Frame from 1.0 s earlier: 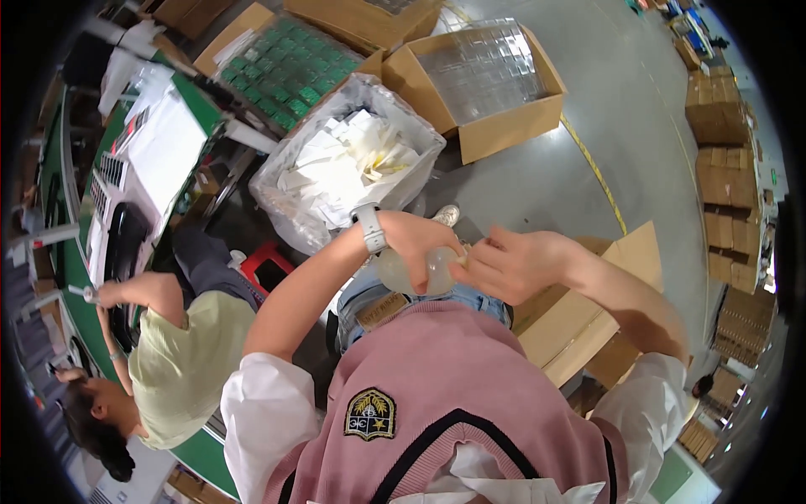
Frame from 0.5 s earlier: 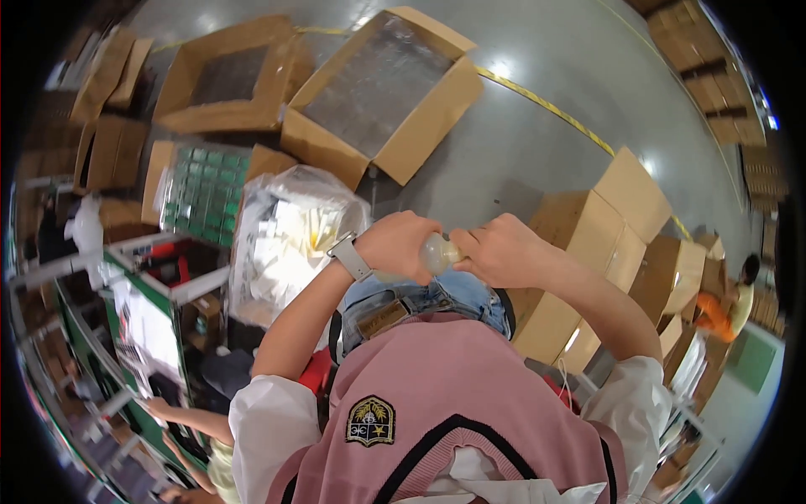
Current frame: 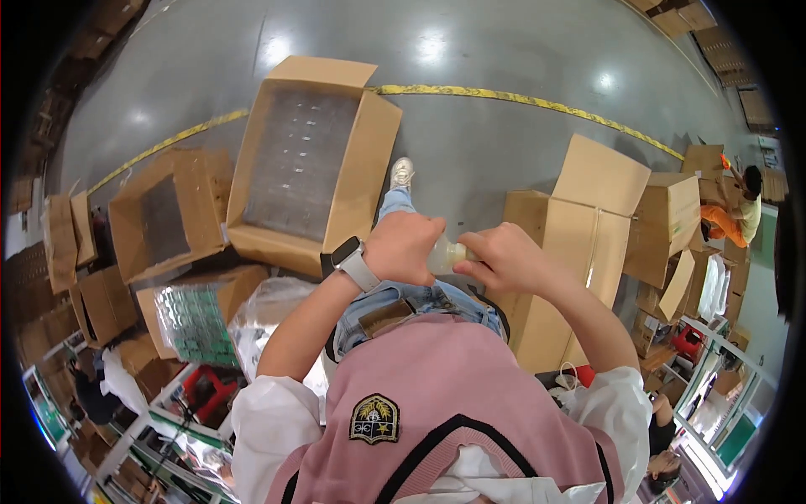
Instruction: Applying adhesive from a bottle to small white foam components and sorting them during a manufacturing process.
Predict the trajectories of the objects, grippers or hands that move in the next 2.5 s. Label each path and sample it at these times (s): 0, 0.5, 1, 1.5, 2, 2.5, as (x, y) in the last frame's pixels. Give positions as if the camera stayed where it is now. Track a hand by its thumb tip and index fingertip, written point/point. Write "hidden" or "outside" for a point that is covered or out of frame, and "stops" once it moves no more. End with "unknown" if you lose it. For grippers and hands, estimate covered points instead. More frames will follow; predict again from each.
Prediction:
translucent plastic glue bottle: (438, 257) (523, 58) outside outside (678, 35) (701, 58)
left hand: (427, 271)/(433, 235) (514, 62)/(523, 66) outside/(602, 13) outside/(632, 7) (674, 31)/(674, 36) (699, 56)/(698, 59)
right hand: (463, 272)/(473, 253) (556, 74)/(553, 54) (625, 15)/(616, 2) (643, 5)/(642, 4) (683, 36)/(683, 43) (704, 61)/(705, 64)

